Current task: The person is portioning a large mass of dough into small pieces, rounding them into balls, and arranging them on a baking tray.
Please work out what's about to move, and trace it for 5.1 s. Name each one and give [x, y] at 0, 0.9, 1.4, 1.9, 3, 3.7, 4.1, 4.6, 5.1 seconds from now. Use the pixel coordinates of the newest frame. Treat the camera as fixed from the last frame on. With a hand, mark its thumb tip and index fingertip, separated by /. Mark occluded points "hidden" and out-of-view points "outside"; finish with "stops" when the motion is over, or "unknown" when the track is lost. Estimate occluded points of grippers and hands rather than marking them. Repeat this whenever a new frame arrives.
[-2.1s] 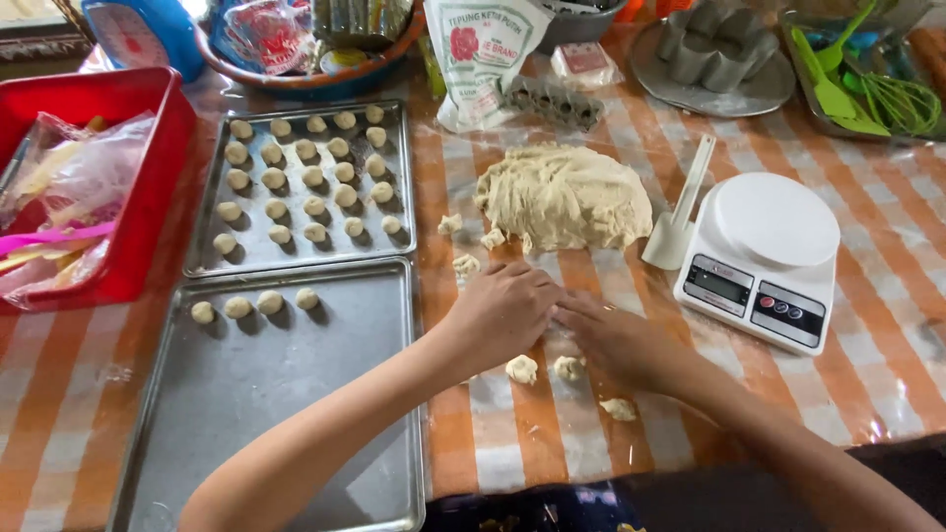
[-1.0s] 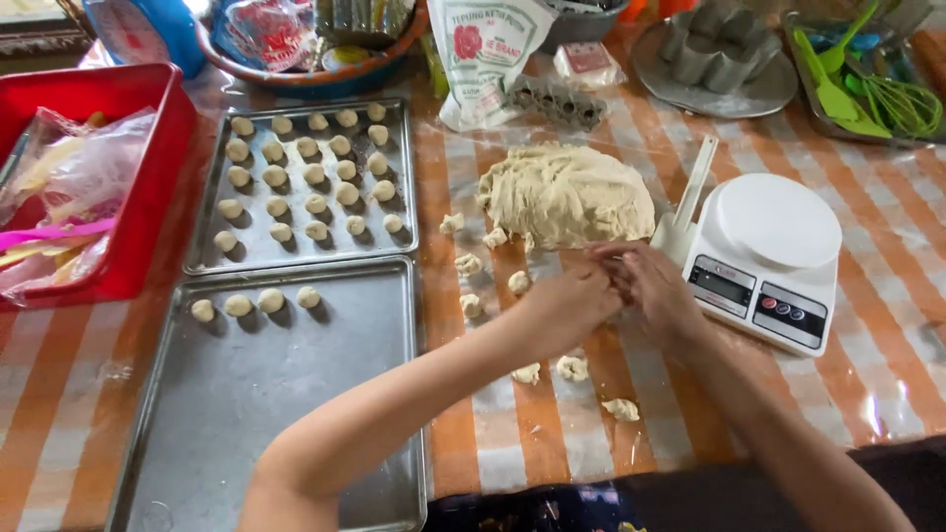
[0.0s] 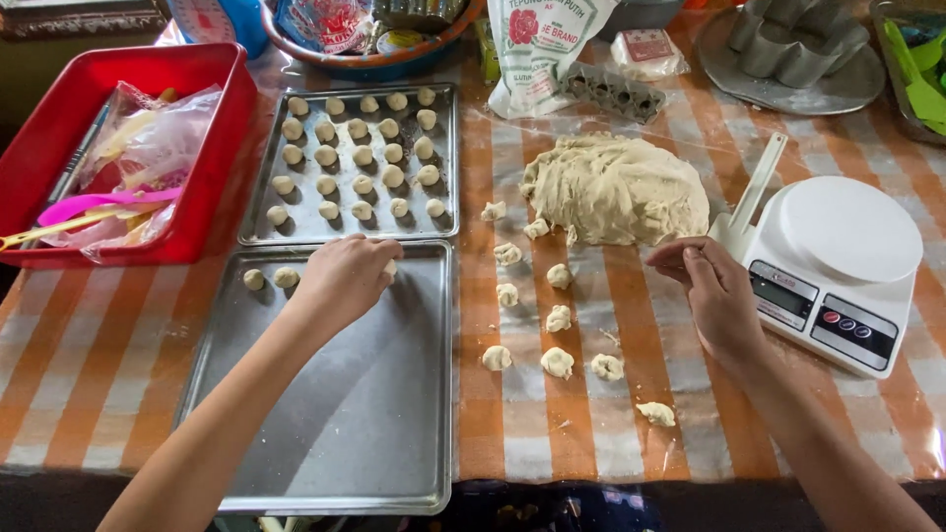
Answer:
left hand: [381, 281]/[393, 265] [602, 387]/[610, 372] [621, 297]/[636, 299] [510, 234]/[523, 223] [499, 210]/[499, 213] stops
right hand: [691, 249]/[658, 251] [680, 255]/[652, 256] [656, 271]/[640, 261] [627, 327]/[606, 313] [608, 313]/[592, 290] [630, 347]/[600, 316] [628, 349]/[602, 311] [629, 336]/[603, 301] [616, 306]/[593, 272]

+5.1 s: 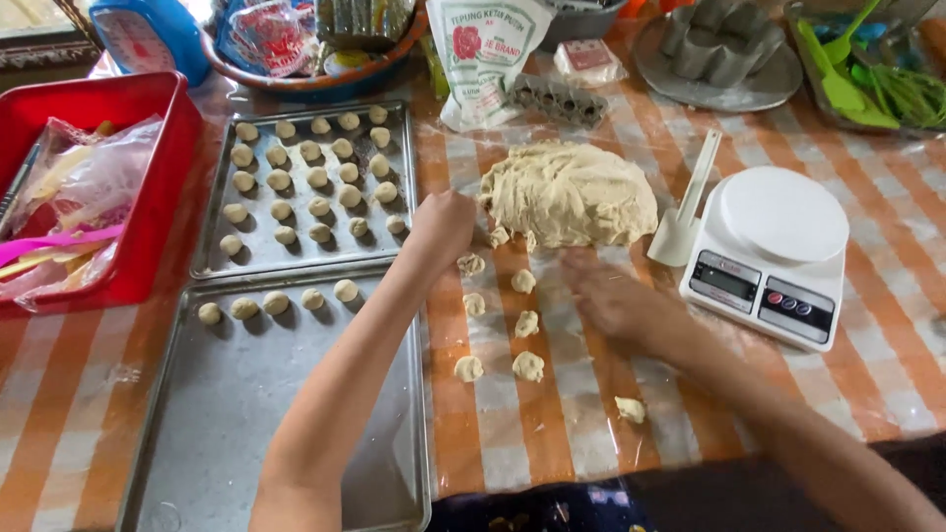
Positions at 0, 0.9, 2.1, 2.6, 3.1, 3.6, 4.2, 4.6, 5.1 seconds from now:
right hand: [579, 307]/[555, 275] [562, 319]/[537, 288] [551, 304]/[548, 260] [525, 311]/[518, 254] [524, 319]/[513, 259] [545, 316]/[535, 259] [510, 311]/[500, 252] [511, 292]/[503, 233] [511, 284]/[502, 227]

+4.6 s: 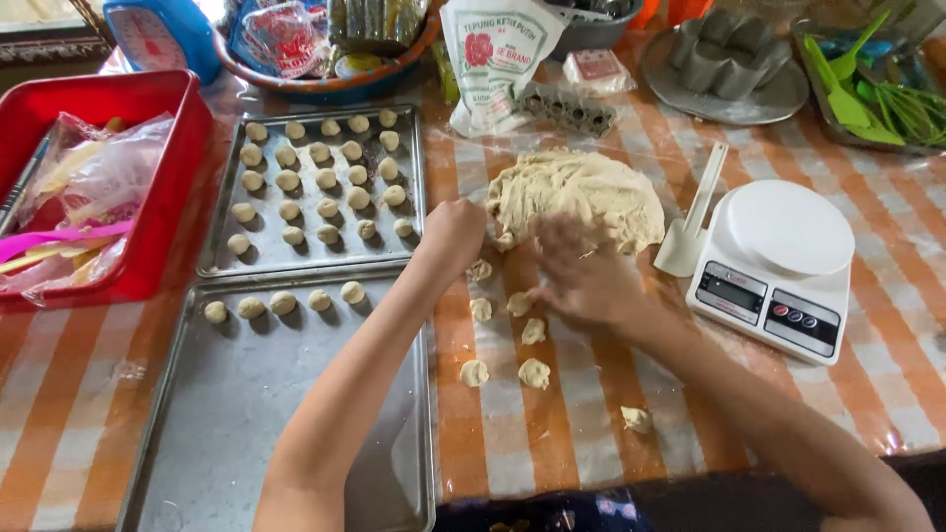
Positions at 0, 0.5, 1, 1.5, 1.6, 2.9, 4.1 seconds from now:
left hand: [464, 231]/[468, 238] [465, 230]/[467, 236] [588, 324]/[597, 331] [497, 274]/[505, 286] [427, 266]/[435, 275] [341, 298]/[357, 297] [444, 249]/[446, 241]
right hand: [520, 297]/[514, 238] [522, 290]/[513, 232] [672, 230]/[667, 184] [668, 243]/[663, 196] [662, 245]/[660, 197] [647, 247]/[650, 204] [546, 352]/[531, 343]

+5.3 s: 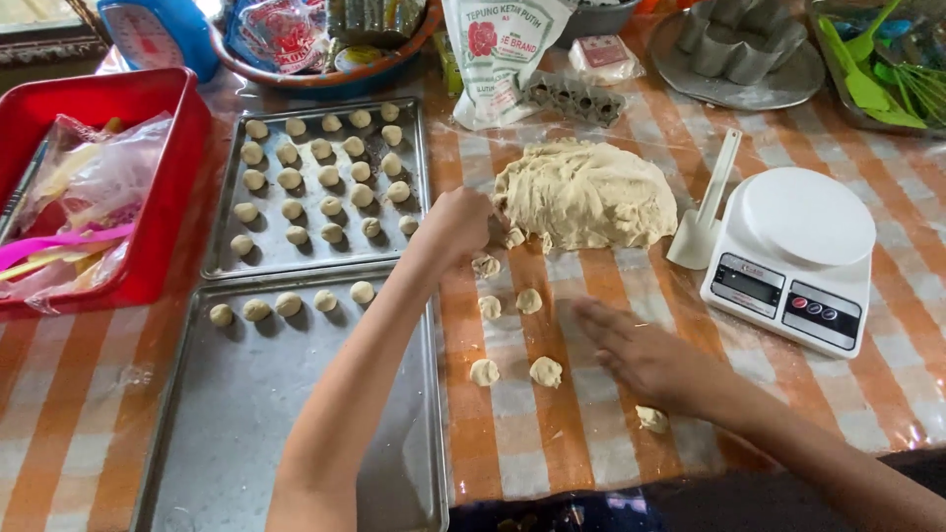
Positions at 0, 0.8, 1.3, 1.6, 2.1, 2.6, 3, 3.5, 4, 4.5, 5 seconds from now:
right hand: [600, 356]/[578, 319] [592, 355]/[561, 324] [606, 329]/[577, 302] [613, 351]/[589, 335] [587, 316]/[567, 278] [570, 319]/[554, 270] [565, 310]/[556, 258] [534, 315]/[524, 258] [534, 346]/[519, 279] [544, 343]/[536, 269] [567, 316]/[565, 248]

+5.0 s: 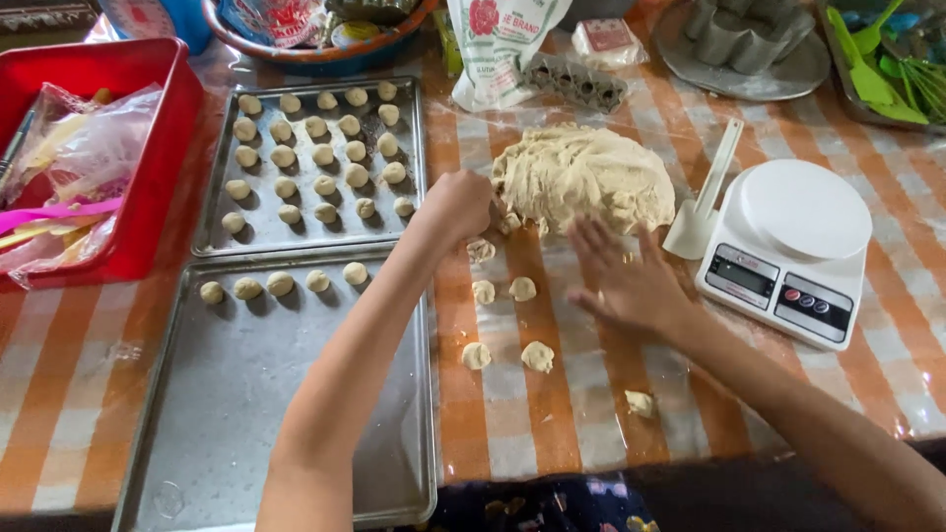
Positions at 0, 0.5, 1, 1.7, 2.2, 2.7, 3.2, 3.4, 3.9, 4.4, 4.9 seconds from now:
small dough ball: hidden hidden hidden hidden [602, 266] [390, 306] [200, 342] stops
small dough ball: [537, 356] [537, 356] [537, 356] [537, 356] [537, 356] [537, 356] [537, 356] [537, 356] [537, 356] [557, 368] hidden
left hand: [475, 214]/[475, 212] [484, 214]/[477, 208] [493, 222]/[480, 209] [472, 212]/[488, 208] [604, 269]/[607, 284] [252, 298]/[261, 280] [215, 349]/[219, 336] [219, 348]/[214, 325] [227, 353]/[215, 307] [508, 317]/[522, 294] [544, 368]/[568, 339]
right hand: [562, 300]/[563, 232] [568, 297]/[571, 230] [567, 291]/[560, 242] [625, 342]/[599, 322] [605, 284]/[615, 223] [596, 310]/[592, 250] [593, 308]/[588, 251] [595, 305]/[585, 253] [594, 309]/[569, 283] [563, 379]/[567, 379] [591, 303]/[567, 275]

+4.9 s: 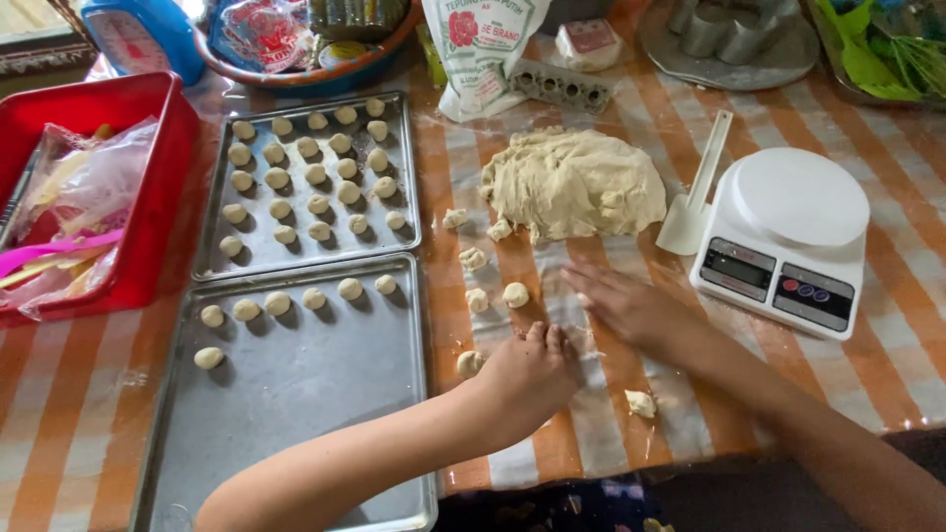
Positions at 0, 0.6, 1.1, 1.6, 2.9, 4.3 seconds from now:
left hand: [540, 369]/[562, 339] [519, 358]/[530, 365] [533, 373]/[528, 367] [534, 374]/[528, 366] [533, 374]/[527, 368] [521, 368]/[529, 368]
right hand: [580, 302]/[557, 275] [584, 341]/[557, 308] [582, 310]/[556, 275] [563, 336]/[536, 298] [554, 338]/[530, 290] [514, 287]/[511, 225]

